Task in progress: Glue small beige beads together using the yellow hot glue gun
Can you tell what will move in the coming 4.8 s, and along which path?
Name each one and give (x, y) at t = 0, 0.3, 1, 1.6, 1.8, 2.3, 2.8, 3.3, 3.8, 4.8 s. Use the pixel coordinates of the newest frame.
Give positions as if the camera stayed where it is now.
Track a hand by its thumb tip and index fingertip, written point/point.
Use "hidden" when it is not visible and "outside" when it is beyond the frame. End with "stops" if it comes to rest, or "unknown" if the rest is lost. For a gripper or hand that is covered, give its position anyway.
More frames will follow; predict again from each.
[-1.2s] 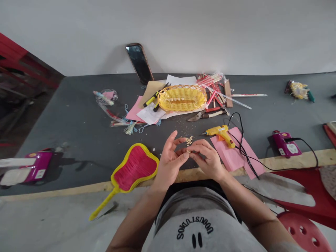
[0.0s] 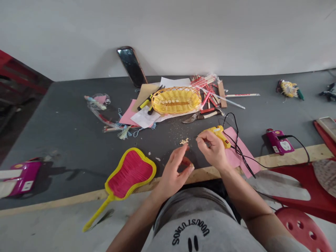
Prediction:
small beige bead cluster: (192, 165) (188, 172) (184, 158) (187, 161) (186, 159) (186, 159) (186, 160) (189, 156) (186, 155) (188, 161)
left hand: (191, 166)/(189, 144) (187, 173)/(181, 142) (183, 157)/(171, 135) (186, 160)/(174, 135) (185, 159)/(173, 136) (184, 158)/(171, 137) (184, 159)/(172, 137) (184, 156)/(176, 138) (185, 158)/(171, 138) (187, 160)/(177, 143)
right hand: (198, 140)/(197, 145) (195, 146)/(190, 145) (184, 165)/(181, 155) (186, 166)/(183, 161) (185, 164)/(182, 158) (185, 163)/(182, 157) (186, 163)/(181, 159) (189, 160)/(186, 157) (191, 156)/(188, 156) (187, 165)/(183, 160)

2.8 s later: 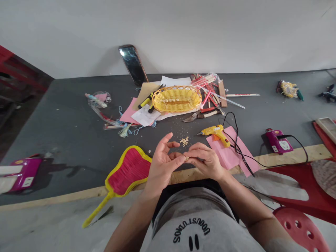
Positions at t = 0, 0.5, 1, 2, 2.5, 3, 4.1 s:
left hand: (185, 157)/(173, 135) (184, 154)/(177, 136) (186, 155)/(172, 135) (187, 158)/(177, 141) (187, 157)/(179, 140) (186, 156)/(177, 140) (185, 153)/(169, 133)
right hand: (187, 161)/(182, 157) (190, 157)/(186, 154) (191, 154)/(188, 154) (187, 163)/(183, 158) (186, 164)/(185, 157) (189, 157)/(184, 153) (187, 156)/(183, 155)

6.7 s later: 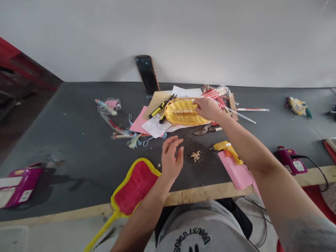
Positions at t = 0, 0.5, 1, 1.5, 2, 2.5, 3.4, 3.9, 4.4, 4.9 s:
left hand: (180, 147)/(182, 141) (185, 148)/(186, 143) (198, 153)/(202, 146) (215, 174)/(219, 179) (185, 164)/(186, 163) (182, 163)/(186, 150) (188, 164)/(191, 158) (160, 169)/(162, 165) (220, 224)/(233, 190) (190, 179)/(192, 179)
right hand: (198, 108)/(193, 105) (223, 159)/(217, 160) (218, 170)/(212, 170) (239, 173)/(232, 172) (220, 172)/(216, 156) (230, 169)/(231, 181) (226, 168)/(224, 171) (220, 172)/(222, 181) (228, 214)/(224, 221) (230, 179)/(227, 183)

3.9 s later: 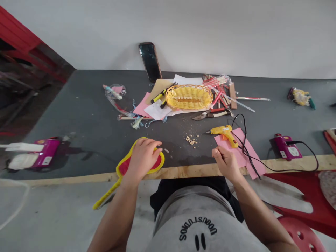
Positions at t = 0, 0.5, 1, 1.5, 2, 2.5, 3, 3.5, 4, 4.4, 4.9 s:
yellow hot glue gun: (224, 132) (224, 132) (224, 132) (224, 132) (224, 132) (223, 130) (244, 117) (224, 122) (220, 126) stops
small beige bead: hidden hidden hidden hidden hidden (186, 122) (186, 122) (191, 125) stops
left hand: (159, 147)/(161, 145) (209, 191)/(223, 164) (185, 153)/(187, 155) (180, 137)/(187, 133) (197, 135)/(196, 137) (190, 122)/(184, 123) (189, 122)/(186, 119) (191, 127)/(190, 124) (193, 126)/(191, 125) (194, 128)/(191, 126) (193, 127)/(193, 121)
right hand: (213, 150)/(215, 159) (214, 175)/(211, 185) (221, 154)/(219, 159) (213, 143)/(211, 144) (217, 138)/(211, 137) (228, 139)/(228, 136) (243, 128)/(244, 126) (221, 130)/(222, 125) (223, 129)/(215, 130) stops

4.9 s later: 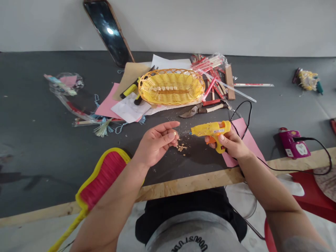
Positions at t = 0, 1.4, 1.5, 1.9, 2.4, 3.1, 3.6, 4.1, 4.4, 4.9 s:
left hand: (178, 135)/(179, 124) (182, 136)/(179, 134) (182, 136)/(179, 134) (182, 137)/(179, 134) (182, 137)/(179, 134) (182, 137)/(179, 134) (182, 137)/(179, 135) (182, 137)/(179, 134) stops
right hand: (219, 136)/(208, 131) (217, 137)/(208, 135) (217, 138)/(208, 136) (217, 138)/(207, 136) (216, 138)/(208, 134) (216, 138)/(207, 134) (216, 138)/(208, 134) (216, 138)/(208, 134) (216, 144)/(208, 128) (224, 151)/(208, 123)

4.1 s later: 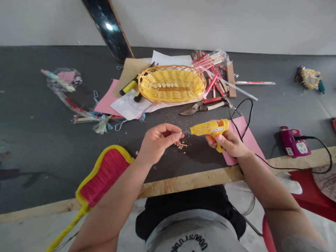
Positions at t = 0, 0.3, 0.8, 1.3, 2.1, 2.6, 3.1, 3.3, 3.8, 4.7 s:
yellow hot glue gun: (213, 129) (214, 128) (215, 128) (218, 128) (225, 125) stops
small beige bead: (182, 133) (181, 132) (180, 131) (179, 131) (174, 127) (175, 127) (176, 129) (177, 130) (181, 132) (182, 134)
small beige bead: hidden hidden hidden hidden hidden hidden hidden (183, 148) (185, 132) (184, 134)
left hand: (182, 135)/(180, 132) (183, 134)/(179, 131) (182, 133)/(178, 130) (182, 133)/(178, 130) (177, 127)/(174, 125) (178, 128)/(174, 125) (178, 129)/(175, 126) (180, 130)/(177, 127) (182, 136)/(180, 132) (184, 136)/(182, 134)
right hand: (217, 136)/(209, 131) (217, 141)/(209, 125) (225, 149)/(209, 121) (225, 153)/(212, 119) (227, 150)/(230, 110) (230, 124)/(232, 118) (187, 152)/(186, 153) (186, 151)/(186, 153) (185, 132)/(184, 134) (183, 134)/(184, 137)

